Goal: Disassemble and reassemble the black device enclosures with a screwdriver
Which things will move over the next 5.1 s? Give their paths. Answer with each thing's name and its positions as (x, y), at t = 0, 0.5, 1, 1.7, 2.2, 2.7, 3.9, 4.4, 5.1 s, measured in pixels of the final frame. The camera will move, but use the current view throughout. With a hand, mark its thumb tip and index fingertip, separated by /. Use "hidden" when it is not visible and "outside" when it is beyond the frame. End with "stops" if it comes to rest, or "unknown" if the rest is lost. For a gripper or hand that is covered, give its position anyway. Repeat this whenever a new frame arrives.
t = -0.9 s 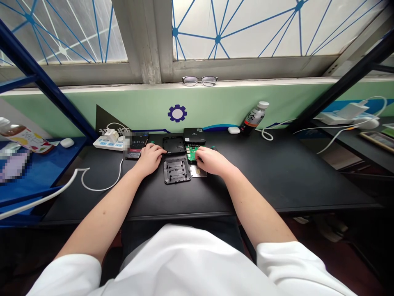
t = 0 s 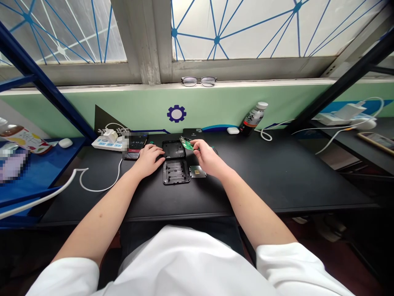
green circuit board: (187, 145) (173, 151) stops
right hand: (196, 151)/(194, 153) (179, 158)/(174, 160) (177, 158)/(173, 159) (174, 157)/(180, 154) (181, 158)/(183, 158) (182, 158)/(182, 158) (174, 162)/(171, 164) stops

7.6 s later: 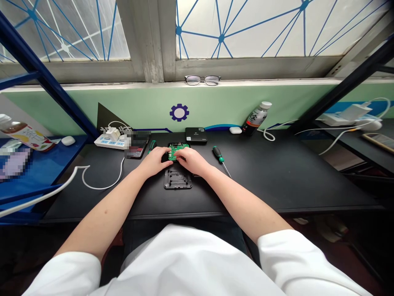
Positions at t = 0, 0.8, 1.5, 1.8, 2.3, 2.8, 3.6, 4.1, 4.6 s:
silver metal plate: hidden hidden hidden hidden (199, 173) (198, 171) (198, 170) (196, 171) (185, 166)
left hand: (171, 162)/(172, 152) (172, 161)/(173, 154) (173, 160)/(173, 158) (172, 160)/(173, 161) (171, 161)/(172, 163) (169, 160)/(169, 162) (167, 159)/(168, 162) (167, 156)/(169, 148) (169, 181)/(169, 171)
right hand: (178, 158)/(174, 159) (179, 157)/(177, 162) (179, 159)/(178, 160) (179, 159)/(178, 161) (189, 164)/(193, 164) (201, 180)/(200, 170) (202, 180)/(204, 168) (203, 177)/(201, 171) (191, 172)/(192, 168)

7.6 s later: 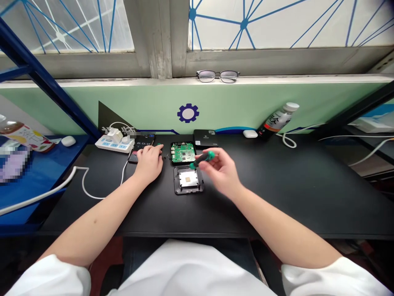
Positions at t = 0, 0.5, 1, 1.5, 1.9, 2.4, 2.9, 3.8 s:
green and black screwdriver: (201, 160) (179, 174) (177, 174) (199, 156) (198, 156) (199, 154) (188, 154) (184, 153)
left hand: (159, 157)/(164, 147) (162, 158)/(166, 149) (164, 160)/(167, 151) (169, 162)/(171, 160) (169, 159)/(170, 161) (171, 162)/(172, 164) (180, 173)/(180, 175) (179, 173)/(181, 176)
right hand: (201, 163)/(203, 154) (187, 182)/(174, 177) (185, 182)/(174, 177) (201, 159)/(206, 154) (201, 157)/(207, 153) (202, 157)/(205, 146) (190, 158)/(186, 138) (185, 153)/(183, 144)

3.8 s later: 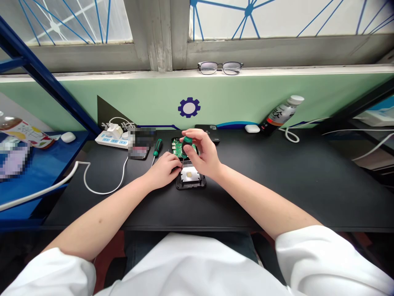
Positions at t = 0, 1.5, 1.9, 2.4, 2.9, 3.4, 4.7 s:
left hand: (180, 168)/(182, 171) (163, 156)/(168, 155) (163, 155)/(167, 154) (164, 155)/(167, 154) (165, 155)/(167, 157) (171, 156)/(172, 158) (176, 164)/(177, 165)
right hand: (187, 148)/(185, 139) (195, 151)/(184, 141) (194, 150)/(186, 140) (189, 153)/(189, 147) (186, 153)/(187, 146) (190, 154)/(187, 146) (177, 156)/(179, 146)

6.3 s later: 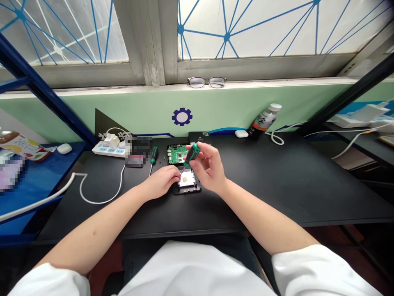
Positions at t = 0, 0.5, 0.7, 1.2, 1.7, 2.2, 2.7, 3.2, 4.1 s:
green and black screwdriver: (191, 155) (186, 163) (183, 166) (184, 171) (187, 169) (183, 171) (189, 168) (185, 172) (185, 172)
left hand: (178, 177)/(178, 182) (178, 183)/(178, 187) stops
right hand: (192, 165)/(197, 146) (189, 172)/(190, 154) (185, 175)/(185, 159) (192, 173)/(183, 163) (186, 176)/(192, 165) (189, 175)/(183, 168) (185, 177)/(191, 166) (187, 177)/(182, 165) (194, 173)/(185, 167)

